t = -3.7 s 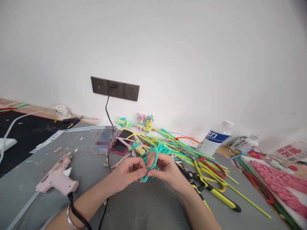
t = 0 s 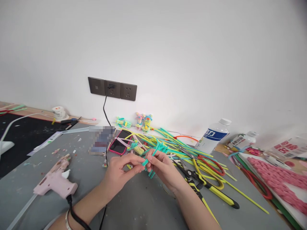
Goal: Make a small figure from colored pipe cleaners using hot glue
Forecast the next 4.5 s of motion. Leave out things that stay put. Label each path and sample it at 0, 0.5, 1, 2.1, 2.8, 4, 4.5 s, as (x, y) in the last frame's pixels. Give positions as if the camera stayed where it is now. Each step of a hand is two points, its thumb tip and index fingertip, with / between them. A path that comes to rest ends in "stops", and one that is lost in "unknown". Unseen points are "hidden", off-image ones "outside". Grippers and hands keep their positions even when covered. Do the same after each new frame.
teal pipe cleaner: (151, 157) (148, 162) (147, 167) (143, 168) (141, 163) (144, 159) (145, 169)
left hand: (143, 166)/(143, 162) (148, 165)/(147, 174) (150, 176)/(149, 178) (146, 162)/(141, 168) (141, 155)/(139, 159) (142, 157)/(141, 158) (148, 170)/(148, 173)
right hand: (148, 155)/(148, 161) (146, 163)/(147, 167) (146, 166)/(146, 171) (146, 160)/(147, 164) (145, 163)/(141, 164) (148, 157)/(152, 163) (146, 163)/(149, 165)

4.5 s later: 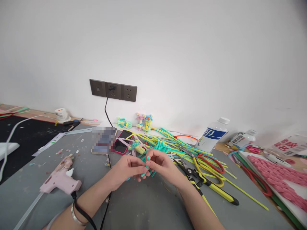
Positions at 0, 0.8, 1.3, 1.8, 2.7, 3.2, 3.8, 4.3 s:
teal pipe cleaner: (146, 167) (144, 169) (142, 167) (143, 167) (143, 160) (144, 163) stops
left hand: (149, 168)/(149, 171) (149, 165)/(146, 171) (146, 161)/(145, 167) (147, 166)/(145, 172) (145, 164)/(142, 167) (145, 166)/(141, 170) (145, 167)/(142, 173) (143, 166)/(140, 172)
right hand: (147, 161)/(150, 163) (148, 159)/(149, 163) (147, 161)/(144, 161) (147, 163)/(143, 160) (145, 161)/(146, 162) (148, 159)/(149, 164) stops

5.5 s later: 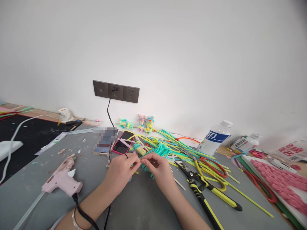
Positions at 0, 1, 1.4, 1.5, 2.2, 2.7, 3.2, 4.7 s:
teal pipe cleaner: (141, 160) (144, 161) (143, 162) (142, 162) (145, 161) (146, 167) (146, 163) (144, 159)
left hand: (136, 159)/(135, 166) (141, 161)/(139, 163) (142, 162)/(141, 164) (144, 163)/(142, 164) (144, 162)/(145, 162) (142, 166)/(145, 168) (144, 162)/(146, 162) (143, 160)/(144, 158)
right hand: (141, 159)/(142, 162) (148, 154)/(149, 164) (146, 158)/(149, 169) (147, 158)/(148, 168) (151, 155)/(153, 167) (156, 159)/(153, 160) (158, 153)/(157, 155) (153, 158)/(151, 162)

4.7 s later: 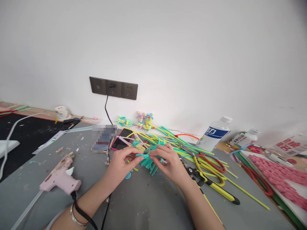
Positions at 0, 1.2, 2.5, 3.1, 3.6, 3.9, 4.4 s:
teal pipe cleaner: (143, 156) (144, 156) (141, 179) stops
teal pipe cleaner: hidden hidden (145, 162) (143, 165) (142, 160) (141, 159) (140, 156)
left hand: (142, 157)/(143, 155) (139, 155)/(143, 157) (143, 164)/(138, 173) (144, 161)/(141, 168) (142, 155)/(142, 161) (140, 153)/(140, 159) (137, 149)/(138, 155)
right hand: (152, 155)/(150, 159) (148, 154)/(148, 160) (152, 153)/(148, 156) (147, 157)/(146, 162) (148, 156)/(144, 158) (146, 158)/(143, 159) (142, 162)/(138, 157)

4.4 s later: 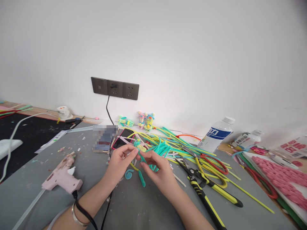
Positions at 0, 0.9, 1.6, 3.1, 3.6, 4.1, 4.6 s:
teal pipe cleaner: (141, 157) (157, 170) (156, 161) (148, 169) (146, 167) (146, 164) (144, 163)
left hand: (138, 150)/(139, 155) (143, 161)/(142, 163) (147, 164)/(146, 168) (152, 171)/(144, 175) (149, 168)/(146, 172) (149, 162)/(143, 169) (145, 154)/(142, 161)
right hand: (143, 162)/(139, 157) (150, 163)/(148, 164) (160, 146)/(150, 162) (148, 161)/(149, 165) (147, 161)/(148, 166) (146, 159)/(147, 162) (148, 163)/(144, 164)

